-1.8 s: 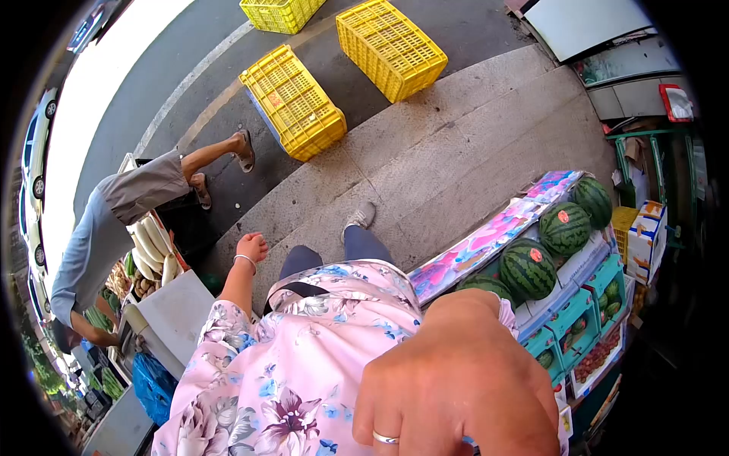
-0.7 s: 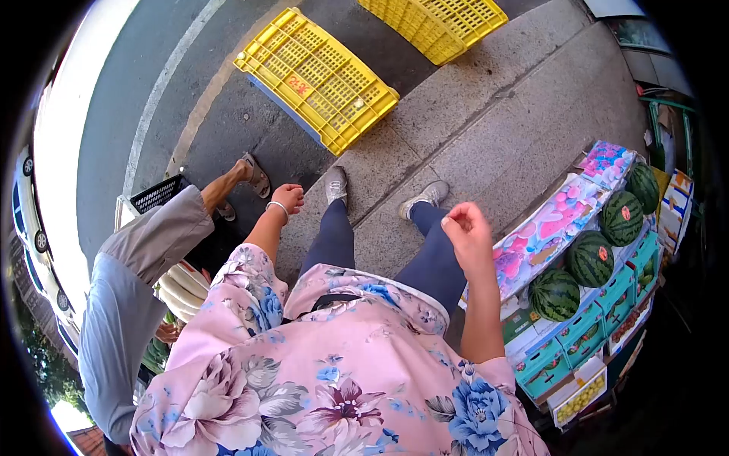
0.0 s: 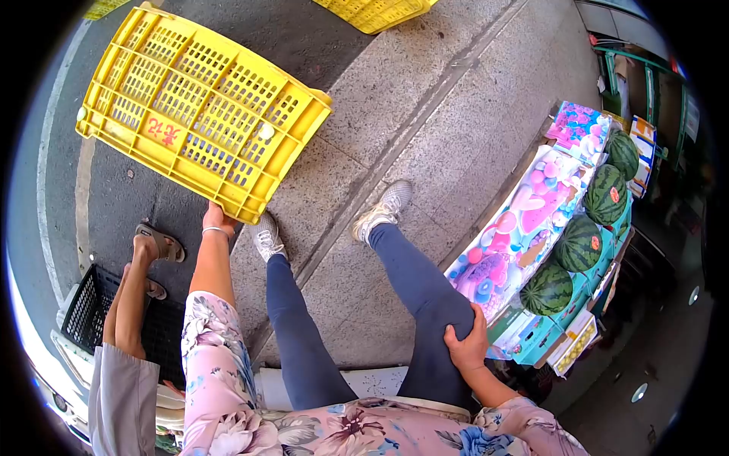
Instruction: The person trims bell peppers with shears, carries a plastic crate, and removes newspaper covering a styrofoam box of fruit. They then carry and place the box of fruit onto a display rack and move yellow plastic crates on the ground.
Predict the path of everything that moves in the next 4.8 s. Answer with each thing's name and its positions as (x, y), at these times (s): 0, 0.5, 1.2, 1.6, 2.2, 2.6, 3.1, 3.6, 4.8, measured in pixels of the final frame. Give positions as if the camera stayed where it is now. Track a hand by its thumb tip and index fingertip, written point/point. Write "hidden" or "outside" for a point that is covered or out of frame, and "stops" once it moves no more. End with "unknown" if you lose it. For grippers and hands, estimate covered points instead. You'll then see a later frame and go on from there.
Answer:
blue plastic crate: (152, 204) (149, 224) (116, 384) hidden (631, 236) (589, 236) (591, 231) (643, 219) hidden
left hand: (215, 186)/(232, 187) (153, 284)/(166, 288) (132, 425)/(144, 411) unknown
right hand: (452, 329)/(477, 306) (452, 331)/(477, 307) (442, 318)/(471, 297) (494, 418)/(452, 312) (586, 281)/(585, 273) (558, 252)/(557, 252) (555, 253)/(558, 243) (628, 250)/(627, 244) (682, 122)/(679, 121)

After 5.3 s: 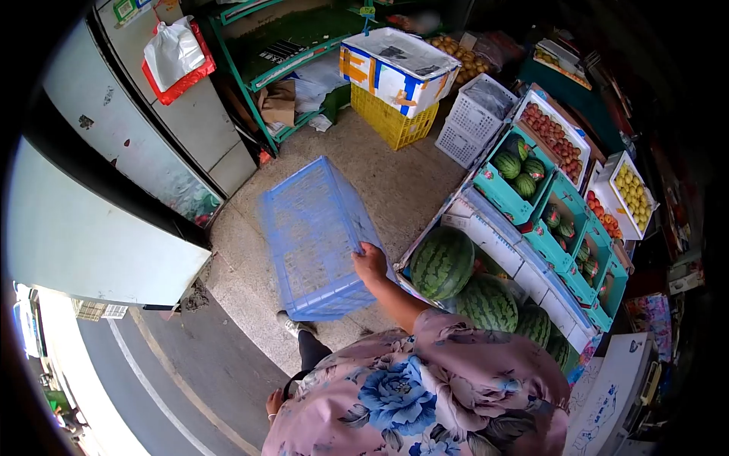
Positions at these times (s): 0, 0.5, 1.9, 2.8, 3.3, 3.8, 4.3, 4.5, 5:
blue plastic crate: (322, 239) (358, 214) (341, 234) (316, 221) (351, 274) (391, 267) (391, 267) (391, 267) hidden
left hand: (276, 390)/(280, 391) (184, 302)/(188, 308) (306, 105)/(303, 108) (369, 108)/(369, 110) (374, 102)/(372, 105) (346, 91)/(344, 94) (341, 77)/(339, 81) (355, 46)/(355, 48) (367, 53)/(362, 54)
right hand: (354, 253)/(358, 247) (363, 217)/(370, 213) (320, 217)/(323, 221) (302, 206)/(300, 212) (351, 247)/(348, 257) (354, 177)/(353, 180) (388, 153)/(388, 157) (399, 106)/(400, 111) (414, 65)/(428, 74)

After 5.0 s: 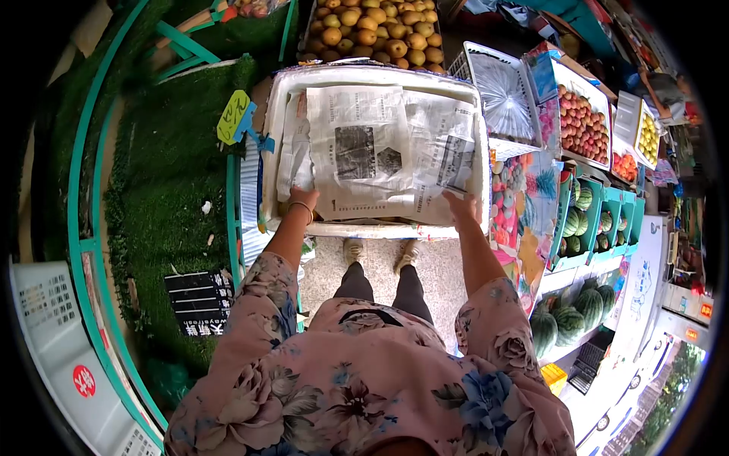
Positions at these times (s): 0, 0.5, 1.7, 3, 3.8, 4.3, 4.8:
newspaper sheets: (376, 152) (363, 153) (343, 385) (185, 394) (168, 375) (160, 332) hidden
left hand: (317, 193)/(299, 188) (340, 162)/(346, 177) (337, 408)/(338, 406) (188, 391)/(179, 394) (190, 351)/(173, 352) (274, 175)/(256, 171) (278, 168)/(264, 173)
right hand: (444, 193)/(469, 190) (354, 202)/(357, 196) (382, 252)/(377, 245) (362, 237)/(356, 225) (426, 222)/(429, 202) (475, 173)/(486, 173) (477, 164)/(487, 167)

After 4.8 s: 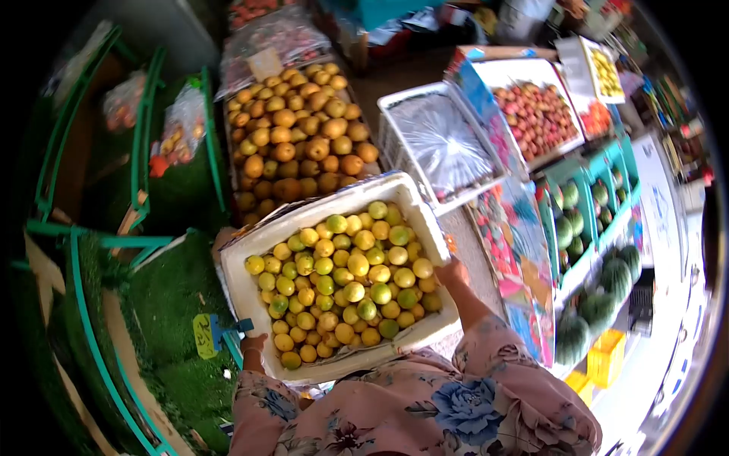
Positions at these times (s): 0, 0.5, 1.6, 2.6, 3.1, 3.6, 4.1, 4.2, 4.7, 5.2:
white styrofoam box of yellow-green fruit: (342, 279) (350, 267) (497, 380) (530, 444) (543, 434) (549, 407) (541, 398) (537, 397) (541, 391) (541, 385)
left hand: (267, 335)/(259, 341) (266, 324)/(256, 320) (499, 373)/(500, 361) (568, 418)/(570, 411) (558, 441)/(561, 434) (527, 434)/(523, 429) (510, 443)/(504, 441) (508, 444)/(502, 442) (523, 438)/(515, 438) (531, 434)/(523, 432)
right hand: (436, 268)/(450, 258) (454, 279)/(454, 272) outside outside outside (575, 453)/(578, 451) (588, 428)/(591, 424) (587, 422)/(590, 418) (597, 396)/(598, 391) (595, 381)/(599, 374)

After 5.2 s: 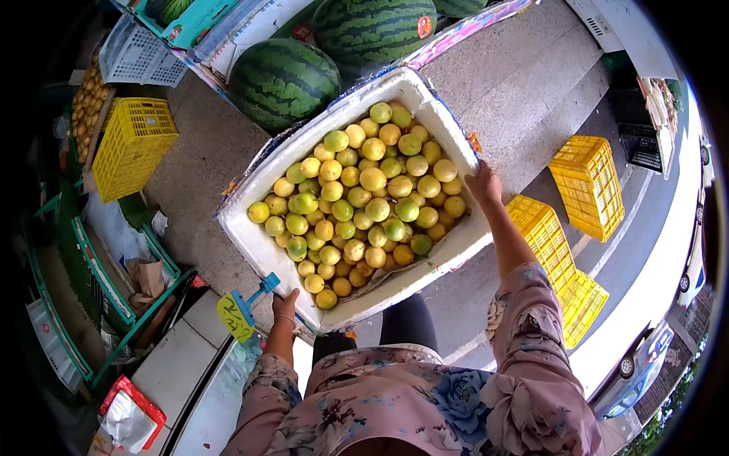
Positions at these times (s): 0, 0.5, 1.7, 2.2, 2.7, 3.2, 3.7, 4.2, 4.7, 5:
white styrofoam box of yellow-green fruit: (359, 199) (363, 199) (404, 166) (490, 99) (545, 56) (564, 37) (575, 34) stops
yellow price tag with blue clip: (239, 312) (239, 312) (239, 312) (239, 312) (239, 312) (239, 312) (239, 312) (584, 41) outside outside
left hand: (297, 291)/(287, 285) (249, 288)/(247, 276) (271, 183)/(273, 187) (396, 77)/(391, 87) (497, 19)/(488, 27) outside/(523, 4) (519, 20)/(508, 31) (531, 45)/(521, 51) (485, 42)/(477, 52) (457, 22)/(451, 33)
right hand: (469, 177)/(479, 163) (423, 278)/(446, 286) (364, 285)/(362, 282) (480, 203)/(472, 202) (566, 124)/(556, 128) (590, 88)/(582, 91) (594, 56)/(596, 61) (578, 50)/(576, 48) outside/(578, 2) outside

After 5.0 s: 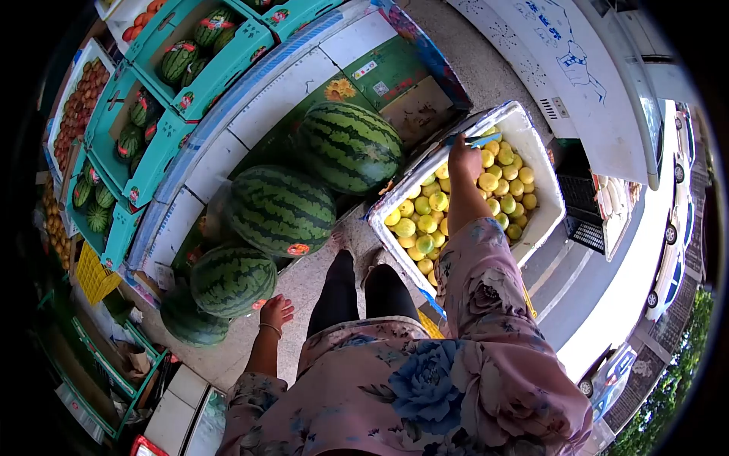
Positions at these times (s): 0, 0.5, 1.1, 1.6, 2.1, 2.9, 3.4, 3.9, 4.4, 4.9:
yellow price tag with blue clip: (478, 138) (486, 173) hidden hidden hidden hidden hidden hidden hidden hidden
yellow plastic crate: (96, 274) (96, 274) (96, 274) (96, 274) (96, 274) (96, 274) (96, 274) (96, 278) (97, 293) (99, 294)
left hand: (282, 297)/(282, 296) (305, 349)/(307, 345) (367, 415)/(368, 413) (300, 433)/(301, 430) (245, 433)/(248, 429) (148, 395)/(149, 394) (122, 365)/(126, 363) (104, 350)/(108, 348) (104, 350)/(108, 348) (99, 331)/(102, 329)
right hand: (464, 135)/(468, 153) (373, 269)/(377, 262) (316, 344)/(322, 340) (257, 409)/(259, 405) (186, 399)/(187, 396) (162, 323)/(164, 324) (110, 294)/(112, 291) (83, 260)/(84, 248) (82, 295)/(87, 293) (79, 318)/(81, 317)

